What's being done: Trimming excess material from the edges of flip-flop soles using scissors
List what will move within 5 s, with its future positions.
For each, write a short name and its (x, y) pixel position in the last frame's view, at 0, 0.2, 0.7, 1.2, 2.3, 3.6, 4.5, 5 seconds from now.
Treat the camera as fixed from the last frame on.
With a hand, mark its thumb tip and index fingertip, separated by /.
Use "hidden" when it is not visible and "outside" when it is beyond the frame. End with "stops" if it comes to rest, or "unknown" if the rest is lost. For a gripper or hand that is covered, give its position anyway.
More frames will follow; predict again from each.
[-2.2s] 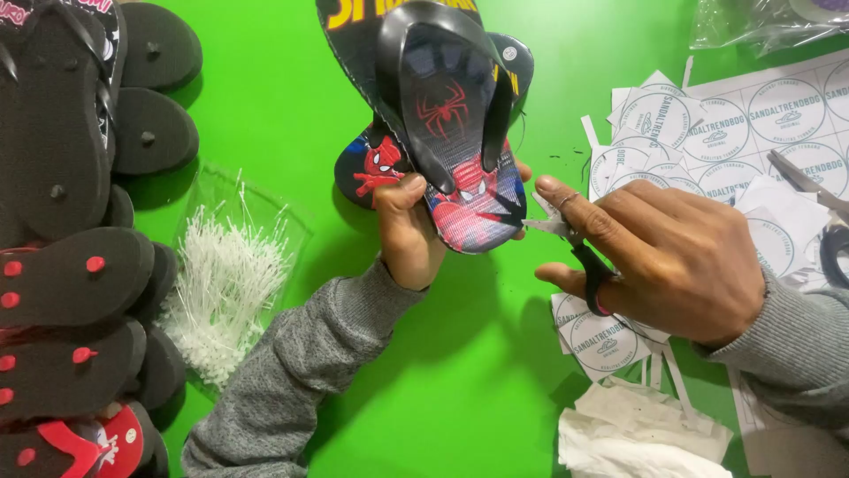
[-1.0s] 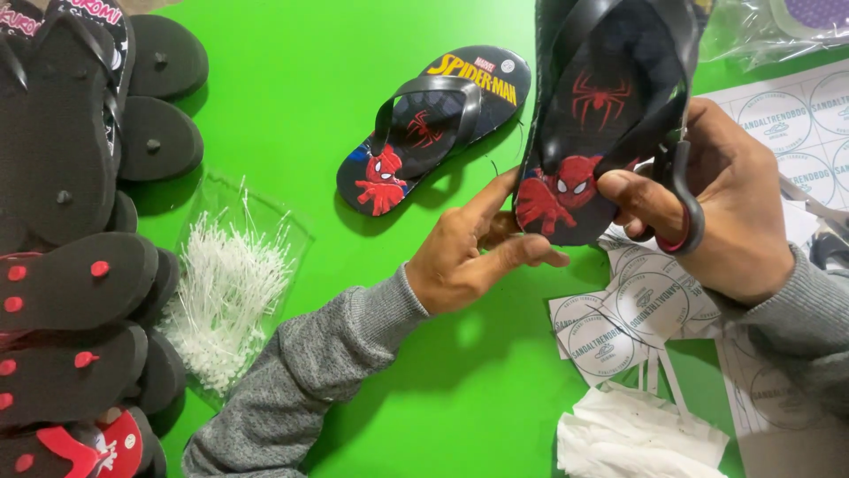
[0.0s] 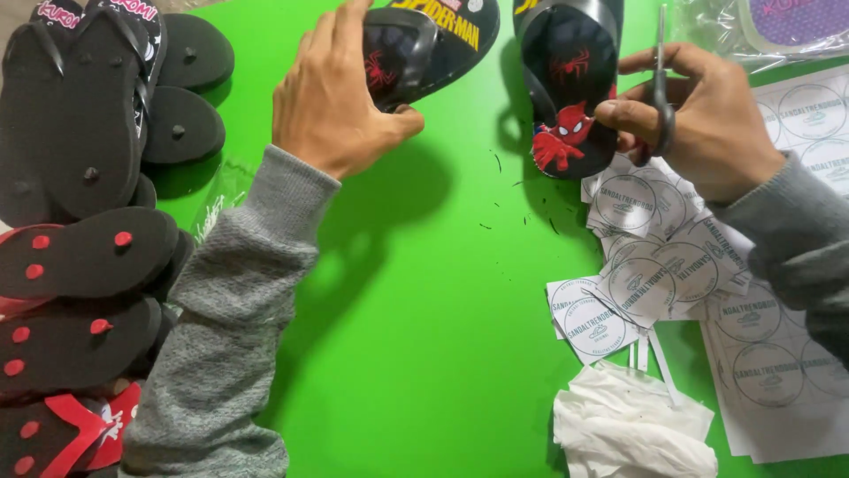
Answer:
black Spider-Man flip-flop: (570, 69) (501, 93) (386, 73) stops
black Spider-Man flip-flop: (411, 50) (390, 47) (475, 104) (540, 176) (516, 200) (490, 188) (438, 186) (475, 173)
small scissors with black and pink handles: (661, 90) (594, 97) (672, 136) (656, 229) (689, 200) (652, 213) (639, 229) (627, 260)
left hand: (414, 112)/(368, 4) (401, 91)/(348, 32) (458, 144)/(465, 53) (517, 226)/(553, 108) (525, 231)/(535, 202) (514, 283)/(483, 143) (496, 255)/(474, 164) (502, 201)/(494, 200)
right hand: (609, 114)/(622, 72) (546, 125)/(559, 83) (606, 183)/(622, 107) (607, 235)/(633, 188) (625, 219)/(653, 194) (608, 229)/(611, 209) (589, 263)/(599, 199) (576, 288)/(595, 228)

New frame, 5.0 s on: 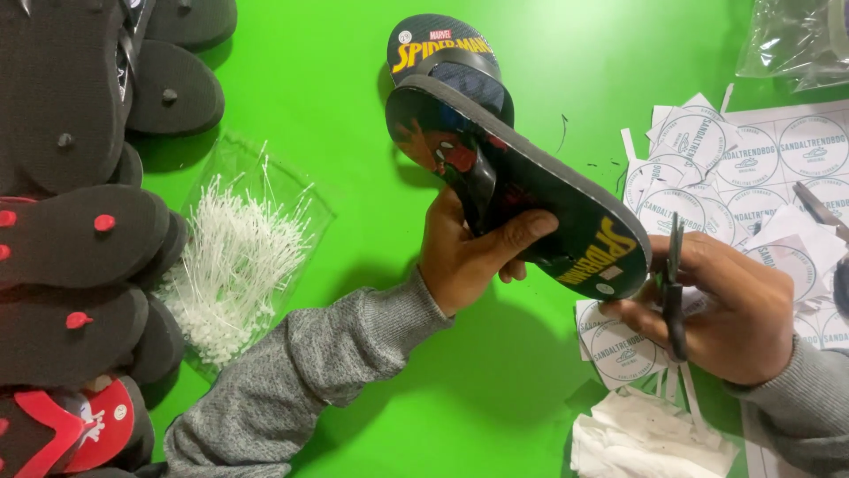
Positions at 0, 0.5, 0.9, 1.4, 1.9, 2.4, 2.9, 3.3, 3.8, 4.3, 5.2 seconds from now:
black Spider-Man flip-flop: (520, 186) (523, 183) (534, 167) (544, 159) (526, 178) (543, 145) (553, 154) (570, 168) (573, 167) (577, 169) (580, 160)
small scissors with black and pink handles: (673, 289) (675, 285) (694, 254) (693, 260) (671, 271) (680, 281) (622, 288) (624, 288) (624, 288) (619, 289) (617, 288)
left hand: (545, 218)/(532, 213) (548, 211)/(531, 189) (557, 272)/(519, 157) (572, 299)/(547, 167) (561, 317)/(570, 225) (513, 208)/(520, 150) (542, 237)/(552, 162) (553, 245)/(503, 122) (563, 244)/(511, 120) (567, 246)/(516, 124) (572, 248)/(519, 121)
right hand: (609, 313)/(639, 250) (612, 318)/(634, 248) (635, 284)/(647, 232) (651, 283)/(639, 247) (634, 300)/(628, 284) (615, 282)/(651, 231) (623, 258)/(609, 242) (645, 248)/(610, 244) (651, 254)/(610, 241) (627, 274)/(605, 246) (618, 271)/(602, 243)

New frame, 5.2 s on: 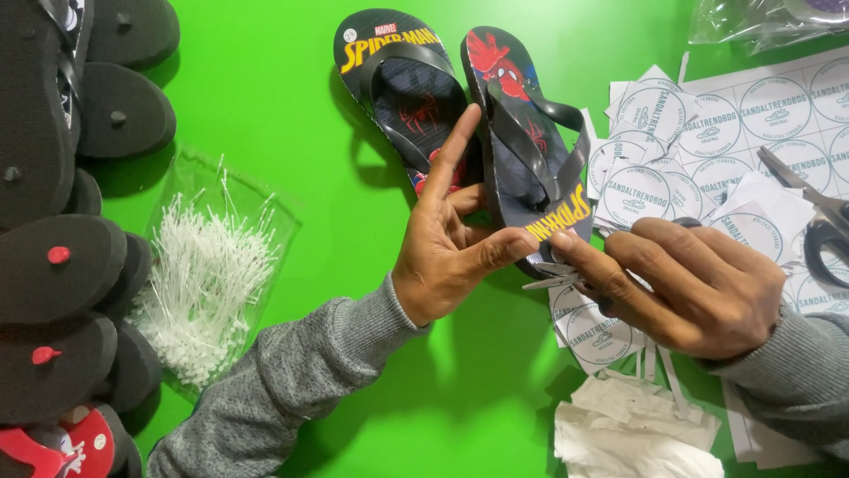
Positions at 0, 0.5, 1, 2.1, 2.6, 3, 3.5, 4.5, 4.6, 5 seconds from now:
black Spider-Man flip-flop: (529, 149) (528, 148) (523, 146) (482, 101) (529, 182) (498, 166) (415, 119) (423, 115) (441, 120) (575, 170)
small scissors with black and pink handles: (577, 278) (575, 279) (575, 276) (640, 251) (690, 315) (620, 340) (564, 238) (614, 235) (632, 271) (641, 288)
left hand: (526, 241)/(469, 113) (533, 242)/(473, 116) (534, 240)/(471, 111) (510, 212)/(427, 113) (540, 293)/(547, 231) (534, 275)/(535, 252) (494, 198)/(497, 179) (453, 203)/(461, 175) (464, 208)/(466, 177) (562, 211)/(538, 122)
right hand: (577, 260)/(558, 232) (573, 268)/(557, 231) (568, 257)/(554, 230) (586, 290)/(641, 215) (625, 342)/(579, 232) (632, 360)/(560, 291) (659, 224)/(684, 205) (615, 266)/(613, 189) (582, 296)/(605, 236) (597, 276)/(617, 248)

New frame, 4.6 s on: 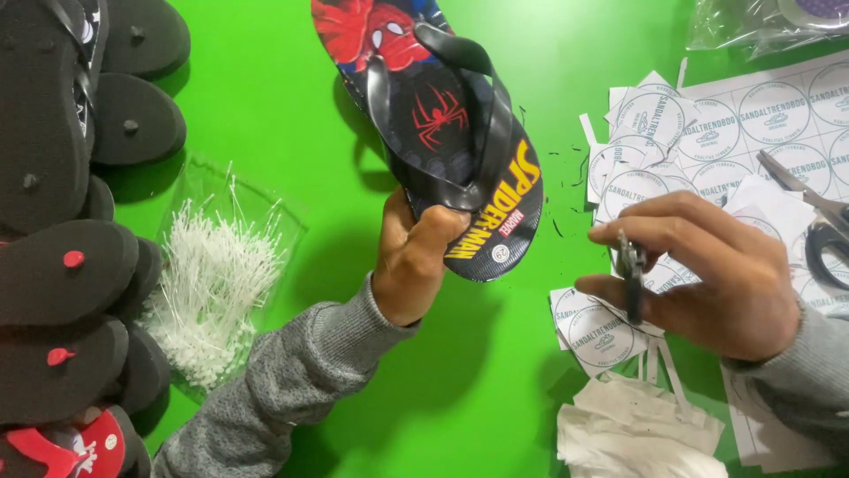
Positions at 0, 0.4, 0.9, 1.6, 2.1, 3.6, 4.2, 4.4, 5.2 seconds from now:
black Spider-Man flip-flop: (440, 126) (570, 174) (691, 218) (550, 193) (541, 183) (571, 175) (574, 170) (571, 171) (568, 166)
small scissors with black and pink handles: (629, 272) (637, 288) (847, 311) (690, 250) (607, 248) (648, 251) (644, 248) (641, 248) (636, 242)
left hand: (463, 211)/(466, 181) (557, 213)/(534, 128) (690, 338)/(642, 152) (502, 201)/(500, 168) (524, 241)/(483, 183) (623, 266)/(524, 142) (621, 259)/(516, 141) (622, 256)/(516, 150) (622, 245)/(517, 150)
right hand: (581, 297)/(602, 238) (594, 277)/(613, 249) (738, 267)/(714, 276) (613, 279)/(668, 203) (613, 245)/(608, 194) (641, 264)/(642, 175) (641, 267)/(645, 171) (635, 258)/(642, 171) (628, 256)/(639, 172)

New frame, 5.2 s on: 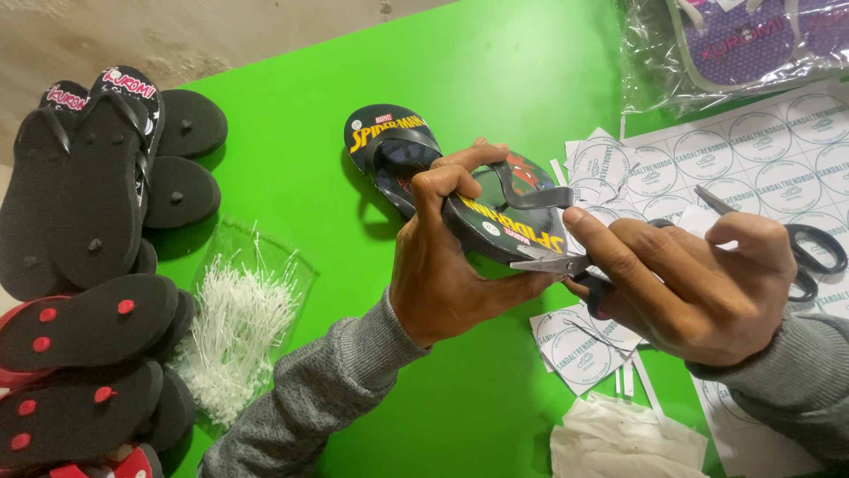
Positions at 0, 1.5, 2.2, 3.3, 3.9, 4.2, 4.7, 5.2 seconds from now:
black Spider-Man flip-flop: (511, 210) (510, 209) (510, 206) (512, 206) (501, 195) (491, 189) (483, 183) (471, 179)
small scissors with black and pink handles: (578, 267) (573, 270) (572, 272) (574, 281) (570, 284) stops
left hand: (561, 268)/(471, 201) (565, 257)/(478, 210) (555, 242)/(487, 215) (557, 262)/(498, 219) (530, 227)/(497, 220) (521, 224)/(499, 221) (521, 226)/(507, 218) (513, 228)/(501, 210)
right hand: (573, 278)/(574, 211) (566, 280)/(569, 213) (571, 281)/(570, 220) (555, 285)/(572, 225) (549, 289)/(573, 238) (546, 296)/(567, 232) (543, 295)/(570, 243) (539, 297)/(573, 246)

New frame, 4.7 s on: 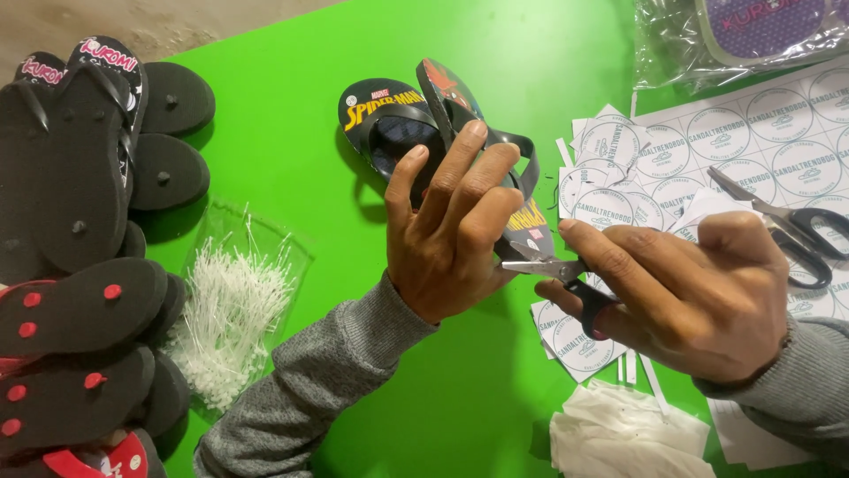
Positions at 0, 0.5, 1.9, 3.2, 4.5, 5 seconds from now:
black Spider-Man flip-flop: (484, 162) (472, 158) (482, 182) (547, 143) (516, 239) (491, 211)
small scissors with black and pink handles: (570, 272) (571, 272) (583, 257) (672, 164) (630, 189) (661, 177)
left hand: (524, 209)/(510, 200) (516, 211)/(504, 192) (548, 232)/(478, 203) (565, 290)/(484, 253) (511, 348)/(553, 266) (525, 289)/(522, 182)
right hand: (545, 282)/(575, 227) (541, 284)/(579, 231) (538, 282)/(582, 211) (598, 217)/(621, 194) (593, 236)/(580, 217) (590, 205)/(610, 150)

